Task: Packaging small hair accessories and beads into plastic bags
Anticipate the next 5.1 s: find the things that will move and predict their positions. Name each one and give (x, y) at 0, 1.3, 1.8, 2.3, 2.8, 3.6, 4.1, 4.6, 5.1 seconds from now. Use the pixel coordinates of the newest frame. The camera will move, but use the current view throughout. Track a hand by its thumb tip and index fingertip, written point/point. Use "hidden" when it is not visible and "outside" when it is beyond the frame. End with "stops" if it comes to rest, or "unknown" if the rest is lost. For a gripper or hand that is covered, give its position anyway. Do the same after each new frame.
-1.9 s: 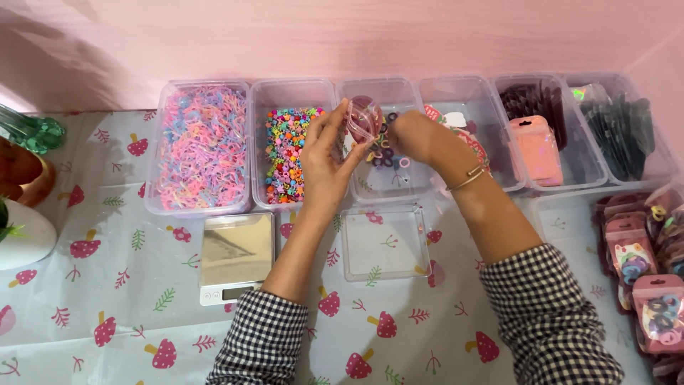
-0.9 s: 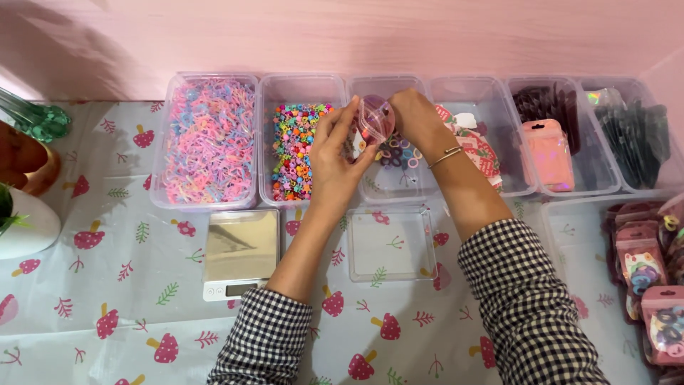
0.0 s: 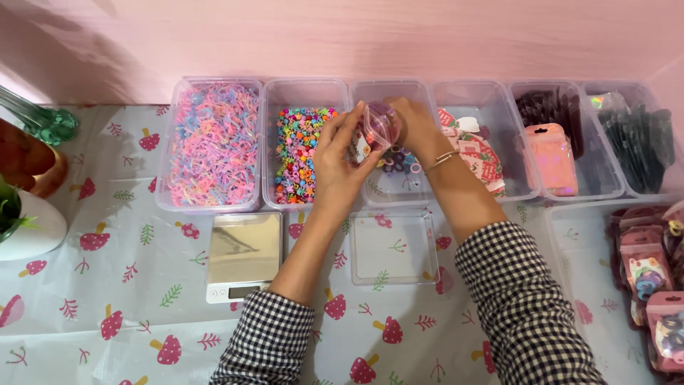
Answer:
pink holographic zip pouch: (377, 127) (395, 245) (365, 312) (356, 292) (357, 276) (365, 288) (365, 298) (364, 302) (367, 308)
small yellow hair ties: hidden (388, 248) (355, 319) (345, 301) (345, 287) (353, 299) (349, 308) (347, 311) (350, 318)
left hand: (380, 150)/(360, 102) (412, 259)/(391, 210) (376, 344)/(323, 280) (345, 303)/(317, 255) (333, 286)/(315, 251) (332, 291)/(334, 283) (330, 296)/(337, 291) (333, 297)/(337, 292) (337, 297)/(341, 299)
right hand: (377, 113)/(379, 116) (402, 239)/(401, 215) (382, 318)/(391, 294) (387, 302)/(375, 292) (386, 290)/(391, 284) (384, 304)/(384, 301) (387, 307)/(375, 313) (381, 322)/(370, 321) (383, 332)/(367, 330)

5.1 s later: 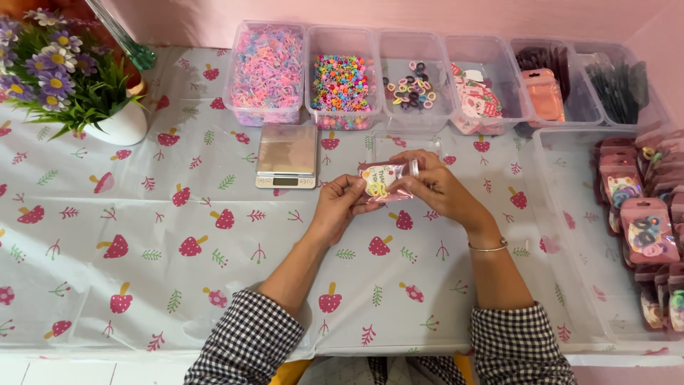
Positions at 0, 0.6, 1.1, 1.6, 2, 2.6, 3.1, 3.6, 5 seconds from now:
pink holographic zip pouch: (389, 180) (392, 179) (394, 182) (398, 180) (392, 185) (392, 185) (393, 185) (389, 183) (404, 171)
small yellow hair ties: (375, 188) (378, 187) (383, 194) (385, 192) (378, 194) (382, 195) (381, 195) (378, 192) (390, 179)
left hand: (364, 179)/(367, 185) (360, 174)/(366, 181) (362, 181)/(368, 185) (367, 185)/(367, 189) (364, 182)/(367, 182) (367, 183)/(367, 183) (367, 184)/(367, 184) (363, 183)/(363, 182) (407, 196)/(394, 148)
right hand: (403, 183)/(390, 188) (409, 177)/(405, 177) (414, 175)/(404, 174) (428, 175)/(413, 173) (403, 182)/(398, 179) (402, 190)/(401, 185) (407, 185)/(404, 177) (399, 182)/(400, 192) (414, 178)/(409, 173)

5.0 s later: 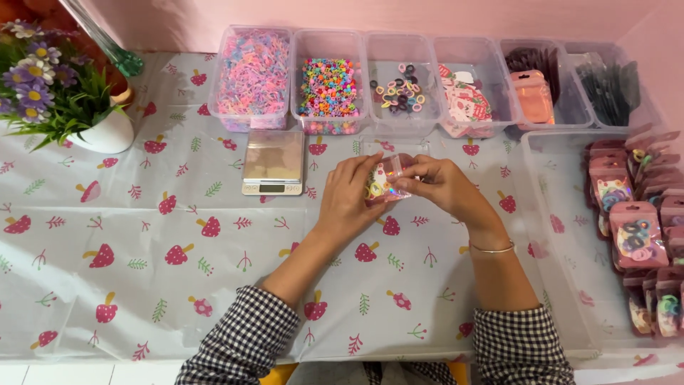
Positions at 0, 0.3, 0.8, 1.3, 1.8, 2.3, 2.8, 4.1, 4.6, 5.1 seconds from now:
pink holographic zip pouch: (389, 179) (389, 134) (402, 58) (396, 56) (395, 55) (397, 58) (397, 65) (391, 59) stops
small yellow hair ties: (375, 187) (373, 145) (387, 71) (382, 71) stops
small pink hair ties: hidden hidden hidden hidden hidden (425, 42) (418, 49) (388, 59) (386, 59) (382, 55)
left hand: (393, 203)/(379, 156) (392, 156)/(379, 110) (405, 81)/(392, 37) (401, 79)/(384, 38) (402, 76)/(384, 35) (401, 76)/(388, 37) (401, 78)/(391, 39) (395, 75)/(386, 37) stops
right hand: (399, 186)/(395, 180) (441, 115)/(440, 109) (413, 75)/(419, 74) (398, 86)/(410, 67) (390, 75)/(391, 68) (420, 45)/(426, 44) (423, 56)/(422, 60) (412, 49)/(383, 22) (412, 49)/(383, 29) (403, 47)/(385, 26)

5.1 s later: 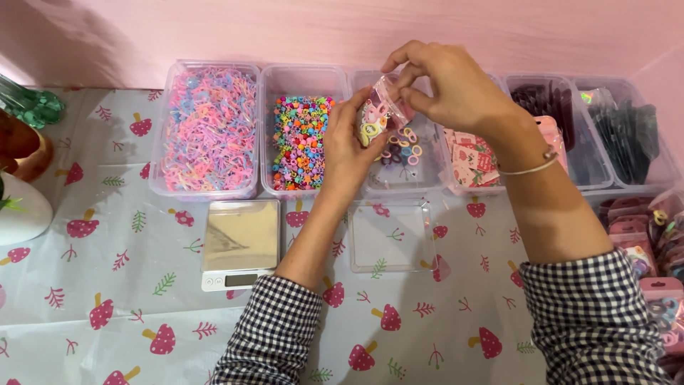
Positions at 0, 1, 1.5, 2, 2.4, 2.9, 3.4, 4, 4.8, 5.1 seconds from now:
pink holographic zip pouch: (383, 112) (383, 113) (382, 112) (384, 110) (382, 109) (373, 102) (361, 102) stops
small pink hair ties: (373, 112) (373, 116) (371, 119) (368, 122) (365, 120) (366, 119) (348, 119) stops
left hand: (391, 134)/(370, 90) (389, 133)/(371, 88) (396, 132)/(371, 87) (396, 134)/(367, 86) (392, 130)/(367, 87) (392, 129)/(348, 75) (374, 121)/(336, 78) (368, 118)/(329, 77) stops
right hand: (400, 106)/(377, 80) (417, 99)/(383, 68) (418, 109)/(377, 70) (463, 68)/(444, 46) (420, 121)/(417, 116) (381, 108)/(393, 106) (415, 95)/(410, 101) (396, 111)/(391, 111) (386, 134)/(389, 124) (384, 137)/(383, 125)

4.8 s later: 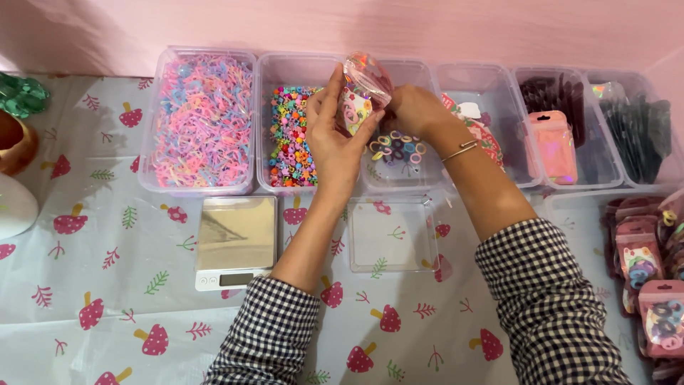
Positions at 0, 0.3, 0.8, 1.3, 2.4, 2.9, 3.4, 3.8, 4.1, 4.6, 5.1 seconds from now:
pink holographic zip pouch: (366, 92) (365, 93) (365, 91) (367, 92) (405, 112) (402, 208) (370, 269) (353, 284) (343, 285) (332, 290) (336, 289)
small black hair ties: hidden hidden hidden hidden (461, 77) (430, 139) (398, 205) (368, 265) hidden hidden hidden
left hand: (378, 112)/(336, 69) (377, 113)/(336, 70) (378, 113)/(337, 69) (376, 113)/(339, 69) (411, 133)/(382, 79) (416, 224)/(386, 182) (388, 286)/(359, 262) (374, 287)/(337, 264) (366, 289)/(321, 267) (363, 285)/(312, 259) (364, 283)/(307, 256)
right hand: (391, 128)/(394, 117) (389, 132)/(388, 119) (393, 127)/(391, 121) (372, 118)/(368, 112) (465, 80)/(447, 74) (430, 211)/(424, 194) (382, 254)/(377, 241) (367, 276)/(365, 273) (353, 270)/(354, 268) (340, 298)/(340, 270) (353, 309)/(334, 265)

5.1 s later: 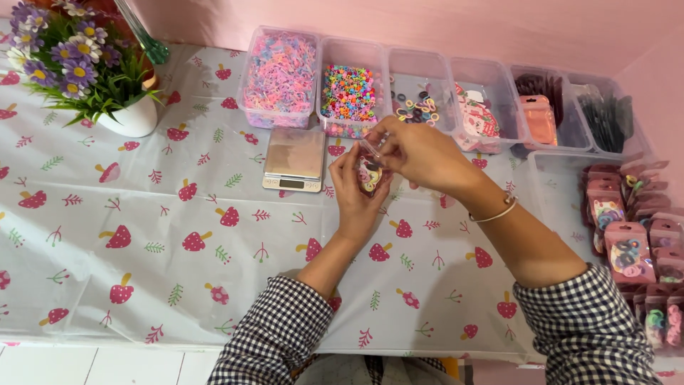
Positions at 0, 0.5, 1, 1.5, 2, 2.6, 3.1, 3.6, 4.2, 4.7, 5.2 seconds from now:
pink holographic zip pouch: (373, 167) (373, 168) (377, 163) (384, 164) (409, 157) (402, 162) (406, 163) (408, 164) (408, 167) (408, 170) (407, 173)
small black hair ties: hidden (369, 163) (371, 164) (377, 169) (409, 158) (404, 162) (408, 162) (409, 163) (412, 165) (412, 168) (412, 172)
left hand: (390, 179)/(354, 145) (390, 179)/(355, 145) (389, 177)/(356, 143) (398, 184)/(357, 144) (387, 173)/(381, 163) (380, 172)/(379, 164) (384, 174)/(384, 167) (385, 174)/(385, 169) (386, 176)/(386, 169) (383, 170)/(385, 168) (386, 175)/(386, 176)
right hand: (387, 165)/(376, 140) (387, 175)/(371, 145) (396, 164)/(379, 127) (405, 169)/(389, 126) (435, 156)/(435, 122) (421, 164)/(427, 130) (427, 162)/(430, 126) (433, 164)/(429, 123) (432, 165)/(429, 123) (429, 169)/(424, 128) (427, 168)/(419, 132)

